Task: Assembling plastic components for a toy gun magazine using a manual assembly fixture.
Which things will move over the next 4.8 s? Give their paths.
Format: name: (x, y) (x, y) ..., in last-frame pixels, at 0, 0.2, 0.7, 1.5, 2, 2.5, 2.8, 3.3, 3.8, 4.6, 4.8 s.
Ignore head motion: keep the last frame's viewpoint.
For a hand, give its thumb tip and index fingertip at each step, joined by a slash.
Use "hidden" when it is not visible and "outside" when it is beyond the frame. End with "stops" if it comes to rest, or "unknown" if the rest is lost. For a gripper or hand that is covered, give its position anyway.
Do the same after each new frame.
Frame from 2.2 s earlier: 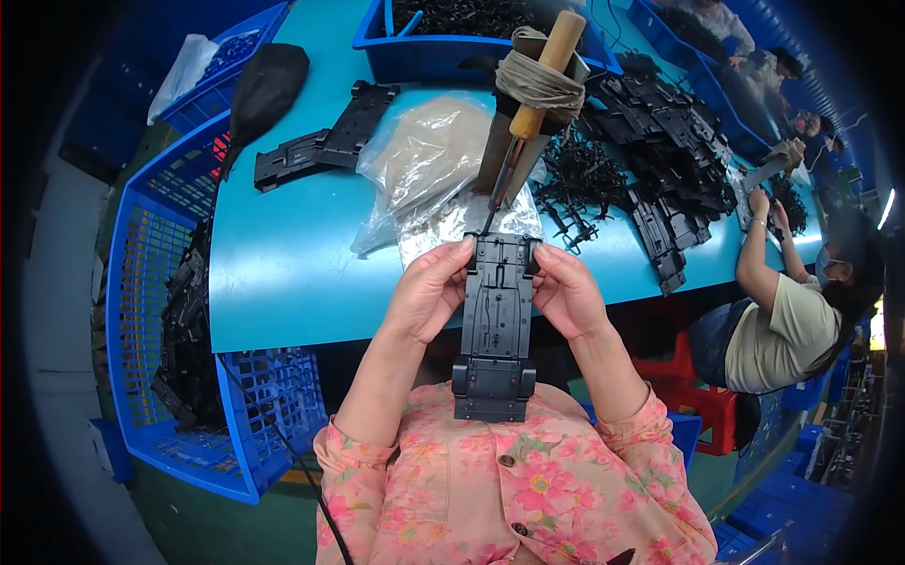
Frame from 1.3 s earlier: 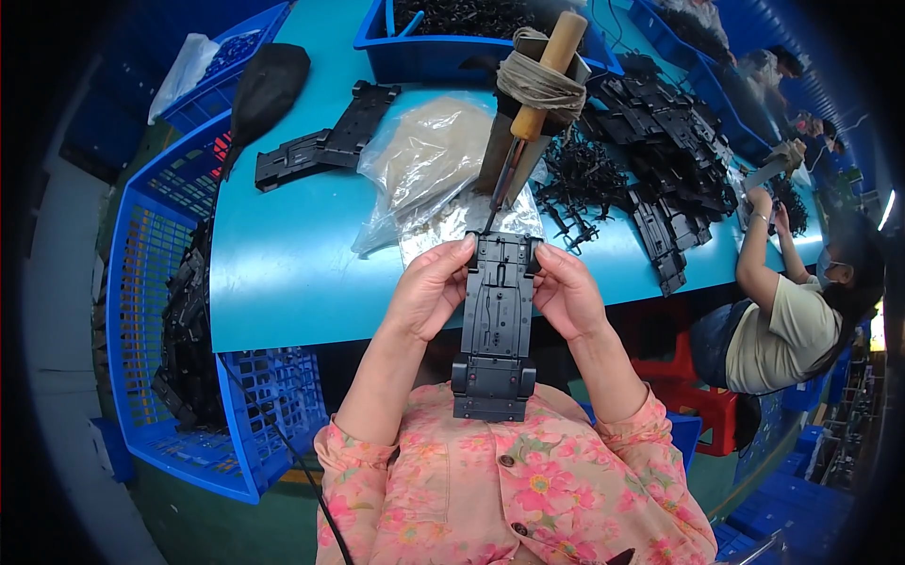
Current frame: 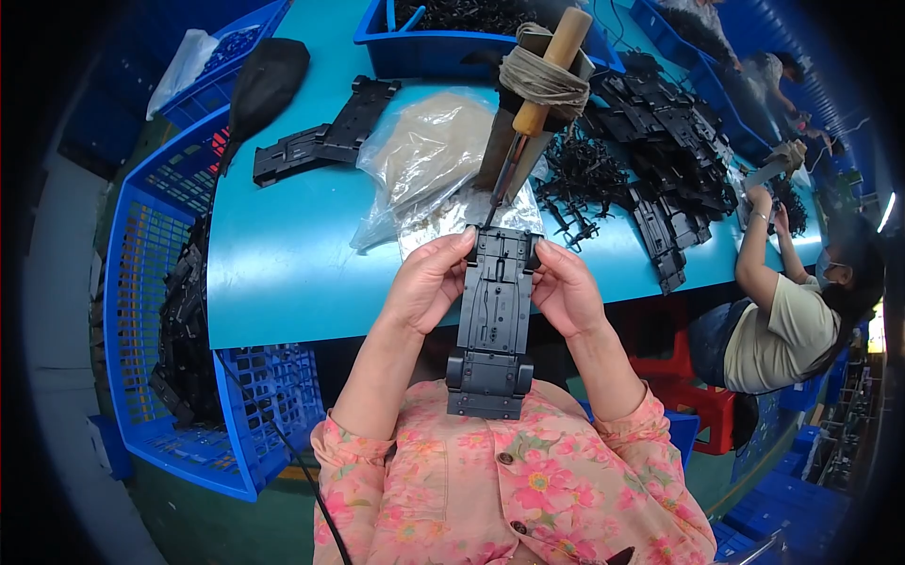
black plastic chassis plate: (493, 321) (494, 321) (494, 321) (494, 318) (461, 323) (465, 321) (463, 321) stops
right hand: (544, 244)/(523, 244) (544, 244)/(523, 244) (544, 244)/(523, 244) (542, 242)/(518, 244) (510, 249)/(485, 253) (514, 241)/(488, 246) stops

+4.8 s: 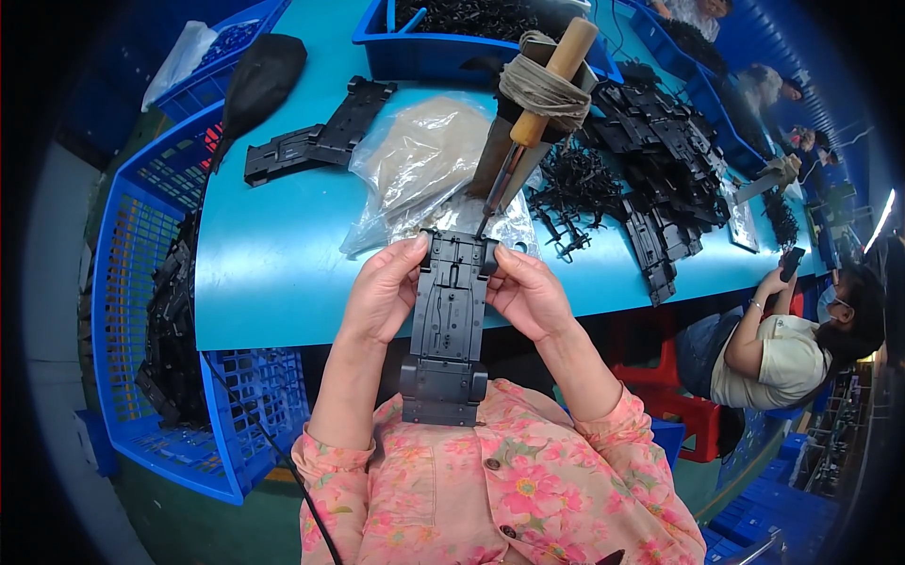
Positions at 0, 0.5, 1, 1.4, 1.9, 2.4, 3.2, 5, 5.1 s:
black plastic chassis plate: (447, 326) (447, 326) (448, 326) (447, 327) (459, 320) (489, 308) stops
left hand: (420, 238)/(436, 244) (420, 237)/(436, 245) (419, 238)/(436, 244) (419, 236)/(436, 244) (431, 235)/(444, 242) (463, 225)/(475, 233) (465, 218)/(476, 227) stops

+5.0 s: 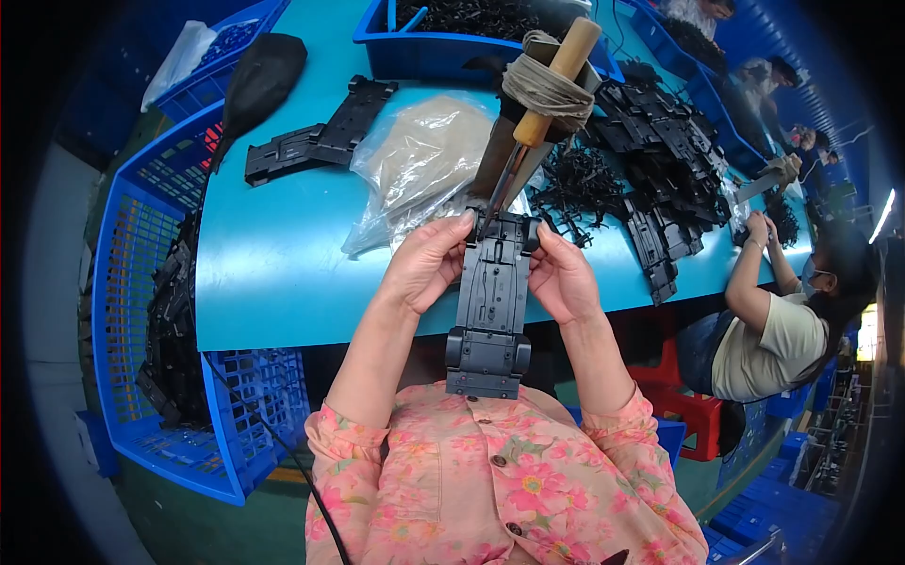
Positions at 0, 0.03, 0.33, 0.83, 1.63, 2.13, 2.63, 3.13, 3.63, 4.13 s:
black plastic chassis plate: (492, 302) (492, 302) (491, 302) (460, 301) (450, 297) stops
left hand: (468, 215)/(477, 224) (468, 215)/(476, 224) (469, 215)/(479, 224) (437, 218)/(448, 223) (424, 212)/(435, 214) stops
right hand: (548, 226)/(521, 227) (548, 226)/(521, 227) (547, 226)/(523, 227) (514, 232)/(490, 231) (507, 226)/(485, 224) (506, 225)/(484, 221) unknown

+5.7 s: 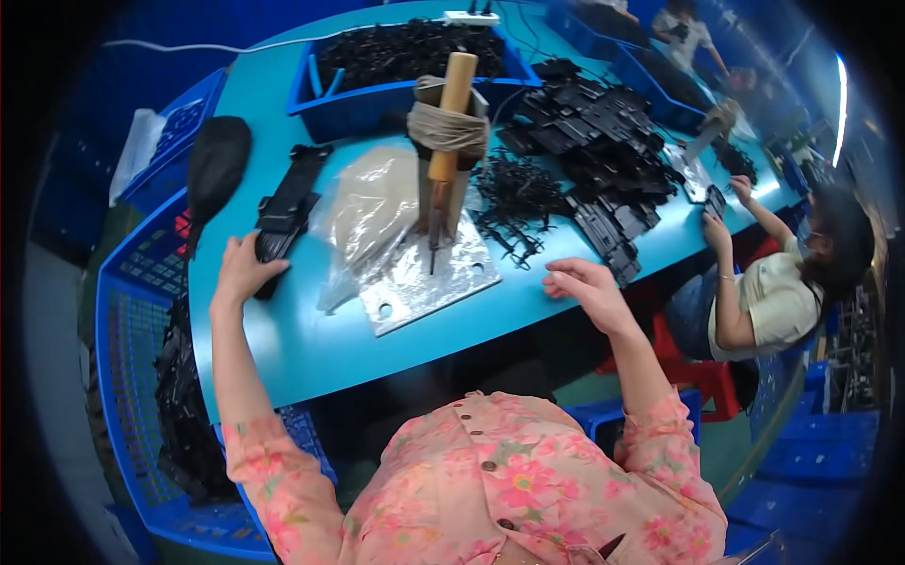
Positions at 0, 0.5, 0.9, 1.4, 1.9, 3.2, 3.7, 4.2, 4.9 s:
black plastic chassis plate: (273, 247) (290, 318) (345, 346) (333, 387) (344, 395) (423, 387) (425, 393) (445, 399) (451, 395)
small black plastic axle piece: hidden hidden (539, 222) (426, 371) (392, 370) (474, 332) (439, 358) (431, 331) (431, 337)
left hand: (280, 267)/(256, 233) (299, 337)/(262, 294) (350, 363)/(329, 344) (354, 382)/(364, 400) (368, 395)/(381, 415) (371, 377)/(390, 356) (441, 368)/(443, 338) (391, 345)/(458, 329) (408, 341)/(438, 316)
right hand: (557, 277)/(548, 269) (541, 265)/(526, 247) (546, 234)/(543, 218) (439, 379)/(421, 373) (404, 376)/(387, 375) (481, 340)/(469, 336) (463, 354)/(450, 341) (453, 339)/(443, 323) (455, 341)/(444, 327)

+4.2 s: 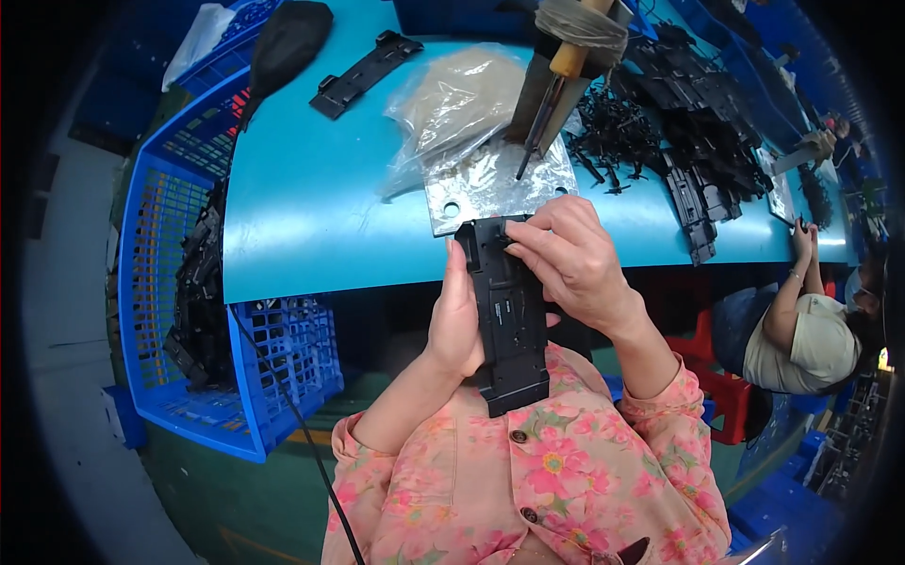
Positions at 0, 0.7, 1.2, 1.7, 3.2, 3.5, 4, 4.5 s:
small black plastic axle piece: (502, 237) (500, 244) (496, 243) (496, 254) (512, 258) stops
left hand: (452, 242)/(530, 243) (470, 244)/(509, 225) (477, 250)/(503, 225) (484, 255)/(502, 237) (482, 248)/(508, 252) (486, 249)/(511, 254) (487, 248)/(506, 250) (488, 252)/(514, 253)
right hand: (524, 253)/(519, 231) (525, 256)/(518, 236) (525, 259)/(516, 240) (521, 268)/(516, 251) (541, 265)/(528, 245) (539, 271)/(529, 250) stops

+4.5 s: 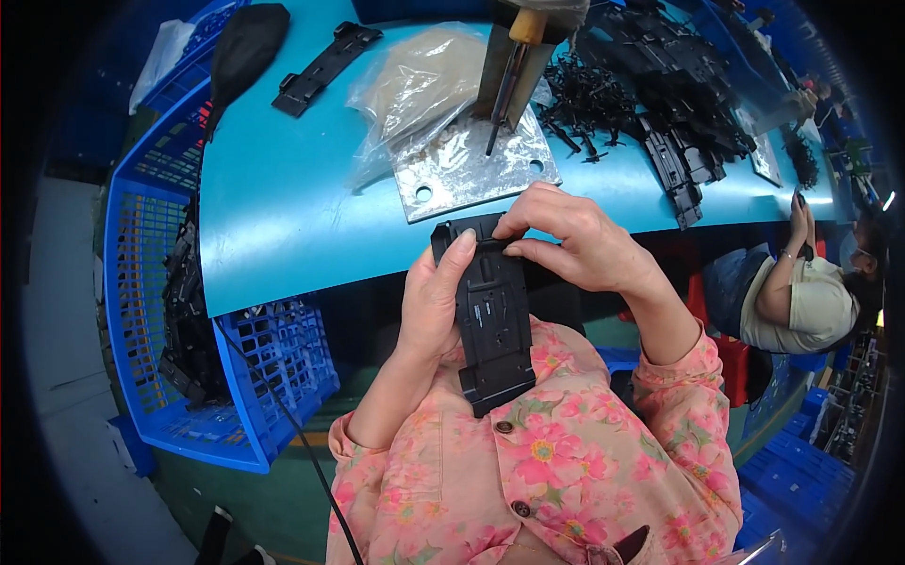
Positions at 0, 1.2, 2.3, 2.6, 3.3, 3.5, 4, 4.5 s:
black plastic chassis plate: (489, 314) (509, 311) (478, 275) (516, 292) (510, 300) (511, 300) (513, 296) (509, 272)
left hand: (464, 237)/(491, 236) (513, 236)/(510, 229) (495, 250)/(470, 240) (471, 229)/(462, 222) (464, 232)/(477, 227) (466, 236)/(479, 229) (463, 227)/(480, 226) (465, 189)/(479, 197)
right hand: (520, 252)/(510, 236) (551, 250)/(537, 233) (496, 241)/(491, 214) (548, 216)/(511, 216) (548, 223)/(515, 221) (540, 224)/(517, 227) (544, 216)/(523, 228) (548, 192)/(529, 202)

